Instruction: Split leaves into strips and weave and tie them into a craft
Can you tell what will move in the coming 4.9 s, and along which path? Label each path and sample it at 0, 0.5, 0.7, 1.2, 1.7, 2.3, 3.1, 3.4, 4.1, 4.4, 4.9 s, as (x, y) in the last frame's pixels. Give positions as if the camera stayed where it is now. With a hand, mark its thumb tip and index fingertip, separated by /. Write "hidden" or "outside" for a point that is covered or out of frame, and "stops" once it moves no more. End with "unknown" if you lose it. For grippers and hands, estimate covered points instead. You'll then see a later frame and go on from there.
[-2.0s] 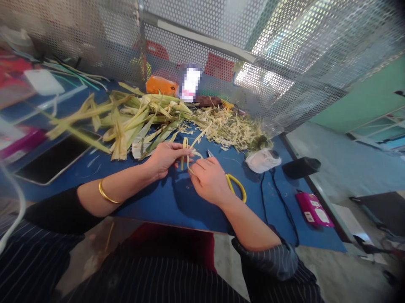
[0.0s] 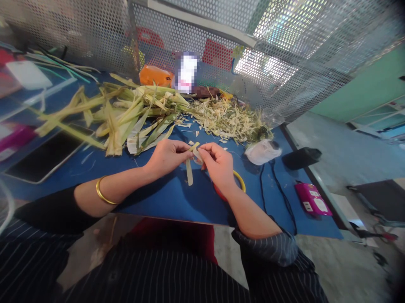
pale woven leaf strips: (194, 151) (194, 151) (197, 154) (198, 169) (198, 173) (193, 154) (190, 148) (188, 148) (189, 147) (190, 148) (192, 148)
left hand: (192, 154)/(194, 156) (194, 154)/(194, 158) (195, 158)/(197, 160) (195, 170)/(195, 174) (199, 178)/(195, 183) (197, 157)/(194, 162) (196, 150)/(191, 156) (193, 144)/(191, 149) (190, 137)/(191, 148) (193, 147)/(190, 149) (195, 148)/(193, 152)
right hand: (199, 150)/(198, 152) (200, 149)/(200, 151) (205, 147)/(201, 148) (198, 152)/(202, 160) (212, 140)/(209, 149) (201, 152)/(199, 154) (184, 168)/(182, 168) (178, 177)/(176, 176) (193, 154)/(197, 154) (197, 154)/(198, 161) (206, 148)/(204, 148)

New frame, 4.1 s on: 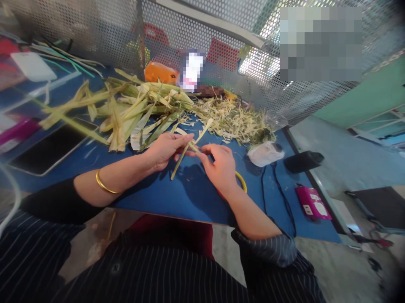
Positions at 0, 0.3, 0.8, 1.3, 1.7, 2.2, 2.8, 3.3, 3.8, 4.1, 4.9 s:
pale woven leaf strips: (192, 146) (194, 147) (195, 147) (202, 161) (202, 166) (200, 155) (204, 158) (197, 145) (193, 134) (185, 131) (177, 124)
left hand: (194, 135)/(195, 147) (196, 145)/(193, 148) (199, 147)/(197, 151) (210, 165)/(205, 171) (210, 171)/(205, 178) (203, 148)/(203, 157) (206, 157)/(203, 163) (202, 145)/(196, 151) (197, 128)/(194, 138) (190, 130)/(184, 138) (180, 122)/(181, 125)
right hand: (197, 153)/(200, 153) (201, 153)/(201, 160) (210, 147)/(208, 147) (203, 150)/(204, 157) (206, 148)/(205, 154) (207, 144)/(205, 147) (213, 140)/(210, 145) (201, 153)/(202, 162) (195, 123)/(195, 131) (192, 115)/(189, 122) (175, 133)/(175, 137)

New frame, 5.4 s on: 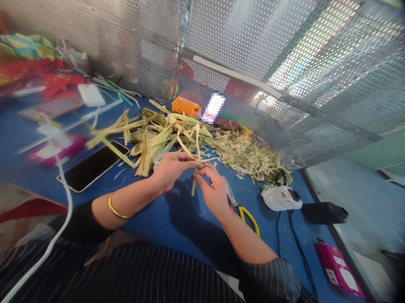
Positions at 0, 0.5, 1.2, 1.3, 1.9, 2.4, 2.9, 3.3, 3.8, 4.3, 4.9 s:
pale woven leaf strips: (198, 163) (200, 162) (202, 167) (203, 167) (199, 170) (200, 172) (200, 165) (199, 163) (197, 161) (204, 160) (199, 161)
left hand: (202, 163)/(200, 162) (203, 165)/(200, 165) (205, 164)/(202, 169) (206, 169)/(204, 170) (203, 177)/(204, 182) (204, 176)/(199, 182) (203, 158)/(201, 171) (203, 163)/(198, 165) (201, 159)/(199, 158) (191, 144)/(199, 154) (202, 159)/(200, 162)
right hand: (196, 174)/(195, 180) (201, 170)/(200, 176) (210, 161)/(207, 164) (209, 163)/(208, 168) (201, 168)/(199, 171) (203, 166)/(201, 169) (218, 161)/(215, 157) (197, 173)/(201, 183) (193, 172)/(196, 172) (207, 169)/(207, 174) (202, 175)/(205, 178)

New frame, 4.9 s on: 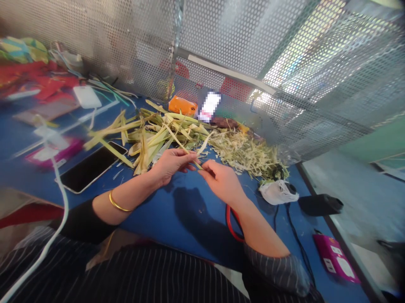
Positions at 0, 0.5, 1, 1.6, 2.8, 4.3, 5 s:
pale woven leaf strips: (197, 158) (197, 165) (198, 168) (189, 159) (199, 164) (204, 165) (194, 159)
left hand: (200, 155)/(198, 159) (202, 168)/(201, 171) (202, 163)/(199, 170) (189, 152)/(193, 154) (198, 166)/(200, 165) (206, 167)/(203, 169) (198, 157)/(195, 160)
right hand: (200, 171)/(203, 174) (203, 167)/(203, 162) (204, 173)/(200, 172) (189, 180)/(186, 173) (204, 166)/(205, 168) (208, 159)/(211, 168) (196, 170)/(195, 173)

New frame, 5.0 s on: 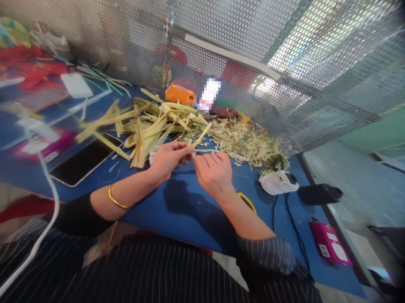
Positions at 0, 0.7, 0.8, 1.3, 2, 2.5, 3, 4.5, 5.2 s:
pale woven leaf strips: (192, 150) (196, 154) (196, 153) (197, 154) (199, 156) (203, 175) (198, 165) (193, 155) (192, 153)
left hand: (195, 148)/(193, 152) (197, 152)/(190, 149) (198, 153)/(192, 151) (199, 153)/(193, 153) (202, 160)/(197, 156) (201, 178)/(200, 183) (202, 170)/(199, 174) (201, 156)/(198, 159) (196, 152)/(194, 152)
right hand: (194, 162)/(193, 165) (202, 152)/(201, 152) (202, 153)/(202, 156) (200, 157)/(199, 161) (202, 158)/(203, 156) (207, 151)/(208, 158) (204, 154)/(201, 154) (181, 187)/(176, 187) (189, 163)/(194, 174)

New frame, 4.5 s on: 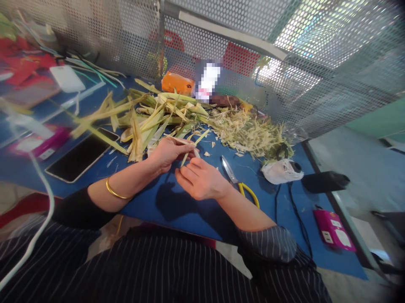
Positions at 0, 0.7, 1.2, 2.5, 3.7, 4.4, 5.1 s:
pale woven leaf strips: (192, 146) (191, 145) (198, 151) (198, 165) (197, 146) (196, 146) (194, 143)
left hand: (200, 147)/(197, 150) (195, 143)/(193, 143) (203, 152)/(197, 156) (202, 170)/(197, 176) (199, 150)/(197, 148) (199, 150)/(197, 147) (198, 144)/(195, 146)
right hand: (181, 179)/(175, 179) (188, 155)/(194, 166) (204, 140)/(204, 147) (196, 148)/(198, 152) (188, 162)/(187, 163) (187, 165)/(188, 170) (193, 150)/(198, 159)

